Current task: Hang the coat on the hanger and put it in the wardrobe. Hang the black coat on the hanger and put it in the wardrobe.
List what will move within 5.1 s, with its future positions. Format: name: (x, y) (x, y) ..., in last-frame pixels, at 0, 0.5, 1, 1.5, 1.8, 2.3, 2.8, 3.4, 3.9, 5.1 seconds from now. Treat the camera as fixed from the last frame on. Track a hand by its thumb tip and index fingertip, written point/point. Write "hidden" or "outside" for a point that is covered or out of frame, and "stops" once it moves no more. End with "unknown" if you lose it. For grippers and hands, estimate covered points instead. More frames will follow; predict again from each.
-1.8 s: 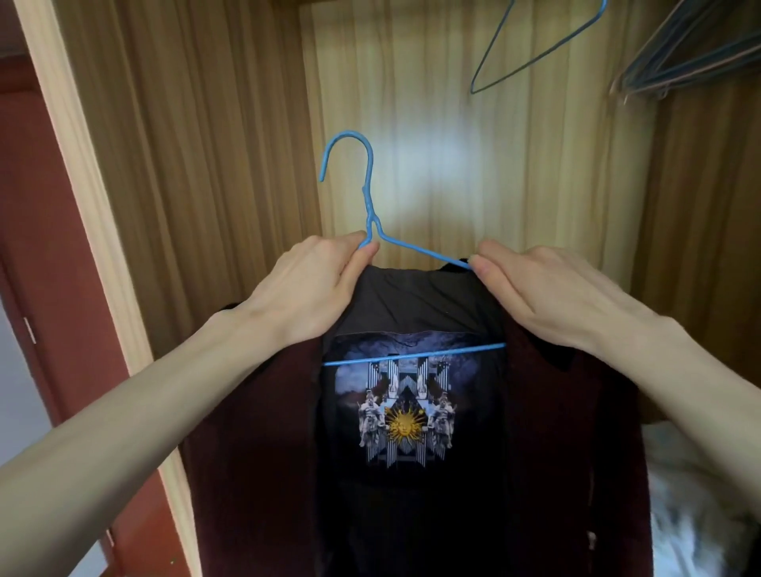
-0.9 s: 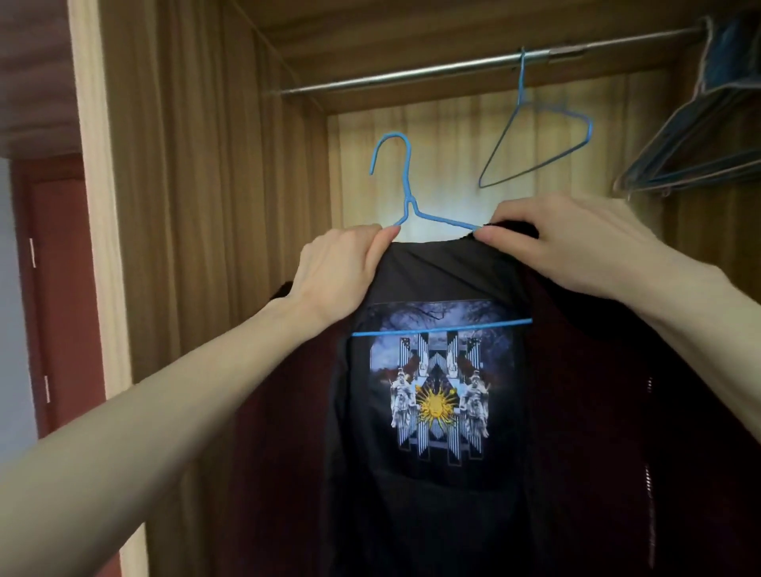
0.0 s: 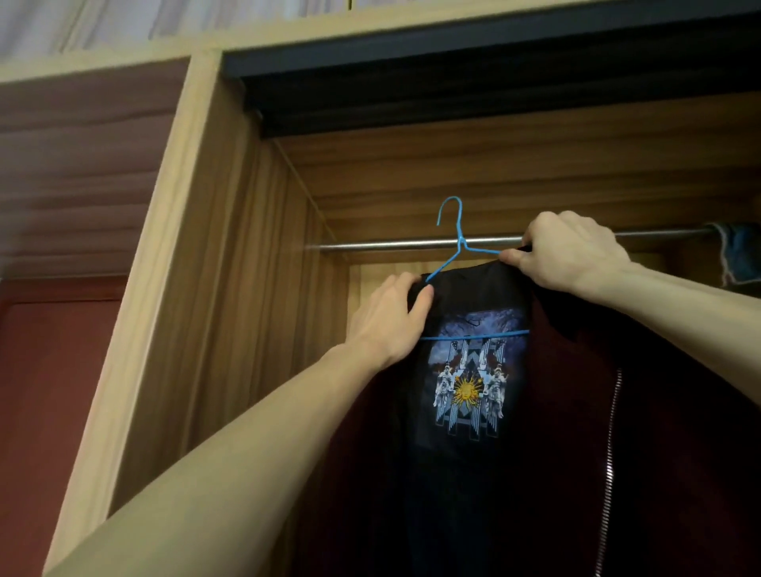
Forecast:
maroon hooded coat: (499, 440) (475, 380) (469, 398) (446, 411) (433, 449) (482, 534) (482, 534) (482, 534) hidden hidden
blue wire hanger: (461, 250) (435, 253) (424, 273) (412, 282) (419, 286) (441, 278) (441, 278) hidden hidden hidden
left hand: (428, 287)/(420, 281) (401, 286)/(399, 281) (401, 293)/(399, 286) (393, 303)/(389, 292) (389, 309)/(383, 295) (386, 406)/(372, 376) outside unknown
right hand: (498, 250)/(527, 252) (469, 248)/(480, 246) (458, 269)/(464, 260) (425, 289)/(440, 295) (429, 284)/(433, 301) (485, 371)/(492, 326) outside unknown

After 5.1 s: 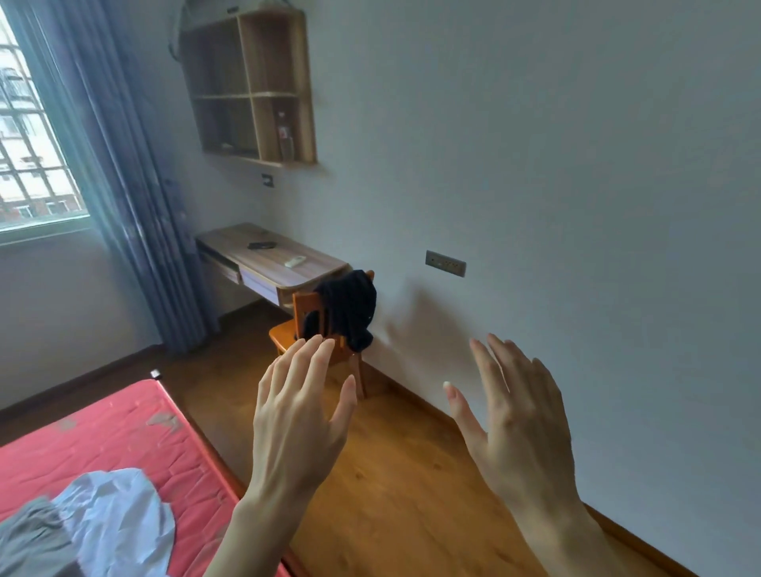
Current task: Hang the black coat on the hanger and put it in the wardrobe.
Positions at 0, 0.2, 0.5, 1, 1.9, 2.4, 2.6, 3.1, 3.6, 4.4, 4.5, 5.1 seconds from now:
black coat: (347, 307) (347, 307) (347, 307) (347, 307) (347, 307) (347, 307) (345, 307) (349, 309) (315, 267) (263, 296) (260, 306) (242, 345)
left hand: (350, 380)/(327, 345) (372, 334)/(353, 310) (384, 282)/(366, 266) (379, 266)/(365, 257) (347, 280)/(338, 276) (346, 297)/(328, 300) (343, 301)/(332, 301) (329, 275)/(335, 284) (288, 217)/(298, 218) (216, 230)/(227, 232) (208, 239)/(224, 240) (172, 300)/(179, 303)
right hand: (453, 385)/(476, 345) (441, 329)/(459, 298) (445, 272)/(454, 250) (418, 252)/(423, 243) (375, 265)/(380, 256) (367, 288)/(371, 284) (363, 290)/(365, 286) (347, 272)/(345, 272) (313, 213)/(307, 213) (283, 230)/(271, 227) (290, 243)/(272, 239) (252, 270)/(242, 268)

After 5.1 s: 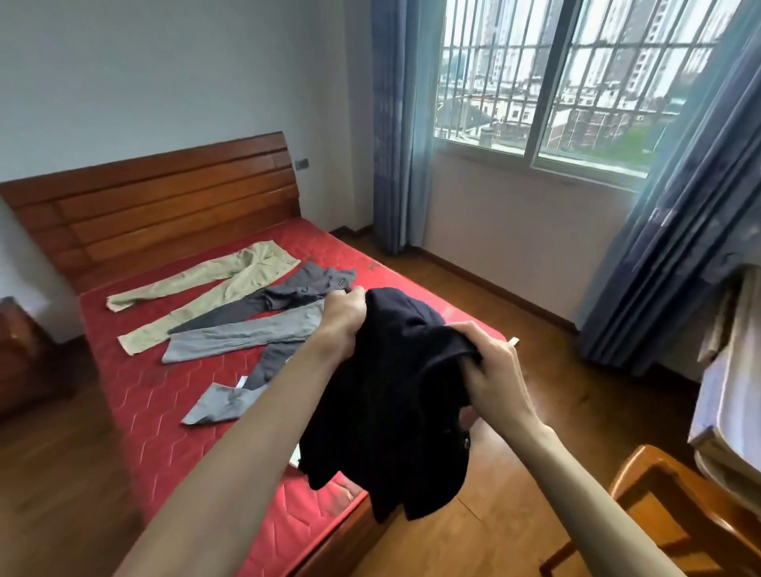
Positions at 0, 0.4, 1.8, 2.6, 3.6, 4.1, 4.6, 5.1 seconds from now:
black coat: (390, 399) (384, 405) (367, 398) (289, 444) outside outside outside outside
left hand: (361, 291)/(370, 299) (327, 319)/(328, 336) (284, 316)/(256, 293) (144, 375)/(151, 384) outside outside outside outside
right hand: (462, 351)/(441, 332) (394, 288)/(373, 284) (340, 232)/(329, 259) (242, 287)/(253, 296) outside outside unknown

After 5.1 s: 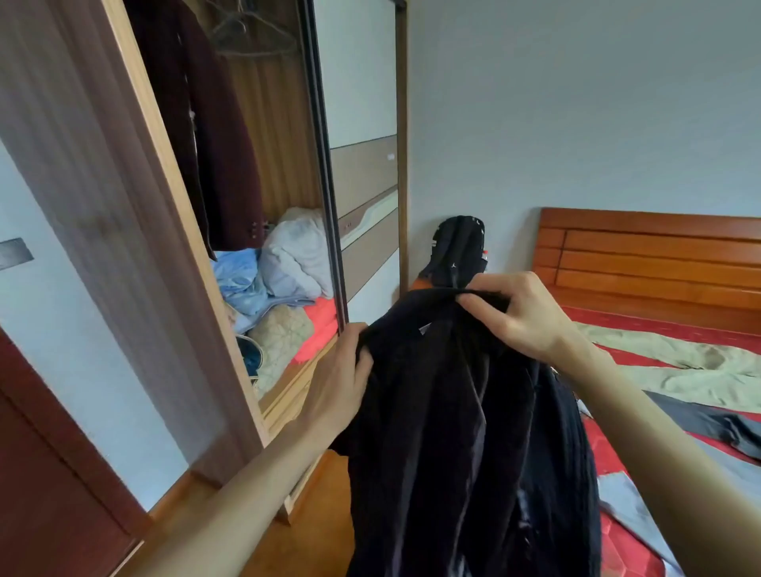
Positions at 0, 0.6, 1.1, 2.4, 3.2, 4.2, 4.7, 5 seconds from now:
black coat: (466, 446) (376, 343) (344, 282) (355, 210) (311, 158) (268, 123) (264, 110) (265, 109)
left hand: (368, 347)/(373, 336) (311, 267)/(318, 262) (295, 226)/(290, 234) (320, 165)/(313, 170) (289, 120)/(276, 137) (256, 92)/(249, 104) (259, 90)/(248, 96) (263, 93)/(249, 98)
right hand: (463, 295)/(465, 313) (388, 250)/(411, 257) (350, 202)/(367, 209) (360, 163)/(372, 172) (322, 138)/(336, 146) (276, 95)/(273, 101) (218, 4)/outside (214, 9)/(209, 6)

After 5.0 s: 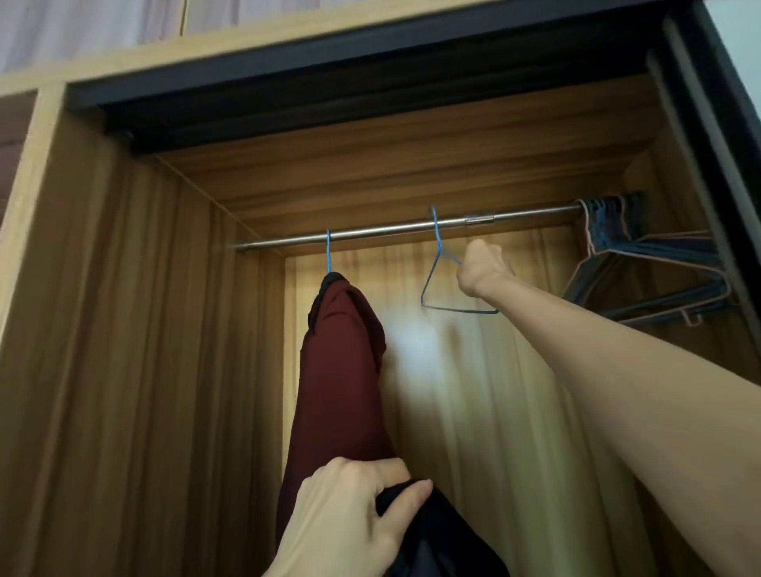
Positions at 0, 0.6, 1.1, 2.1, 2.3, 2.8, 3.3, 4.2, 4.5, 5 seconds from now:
blue wire hanger: (454, 281) (487, 405) outside outside outside outside outside outside outside outside
black coat: (442, 541) outside outside hidden hidden hidden hidden hidden hidden hidden
left hand: (436, 481)/(403, 487) (383, 531)/(343, 569) outside outside outside unknown
right hand: (471, 273)/(470, 269) (458, 338)/(452, 351) (451, 516)/(434, 559) outside outside outside unknown

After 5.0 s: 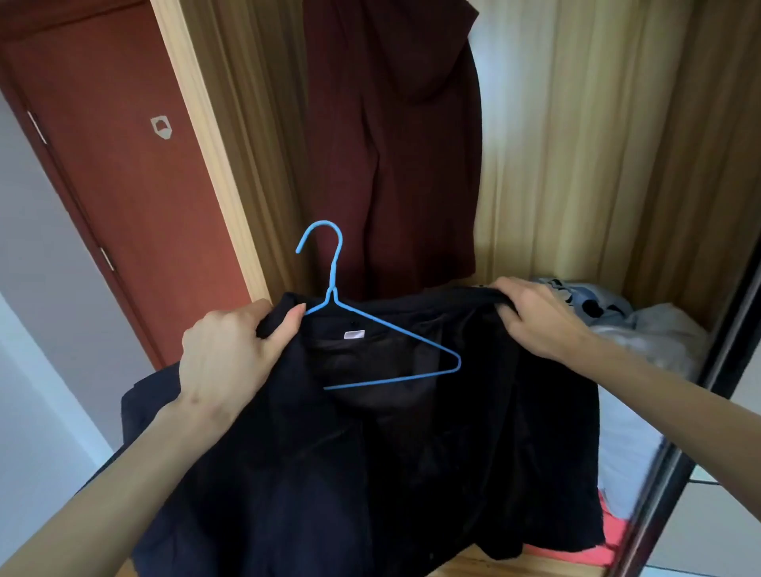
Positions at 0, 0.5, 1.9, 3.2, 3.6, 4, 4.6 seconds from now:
blue wire hanger: (345, 339) (397, 316) (429, 291) (487, 265) (513, 261) (548, 238) (694, 123)
black coat: (369, 440) (404, 443) (461, 428) (490, 409) (536, 408) (557, 391) (703, 287)
left hand: (298, 310)/(255, 348) (354, 285)/(316, 326) (389, 266)/(368, 290) (394, 276)/(353, 288) (471, 243)/(449, 254) (496, 216)/(461, 240) (633, 90)/(562, 132)
right hand: (503, 304)/(488, 297) (447, 302)/(437, 271) (510, 279)/(535, 279) (580, 253)/(579, 258) (613, 238)/(609, 246) (655, 214)/(664, 228) outside

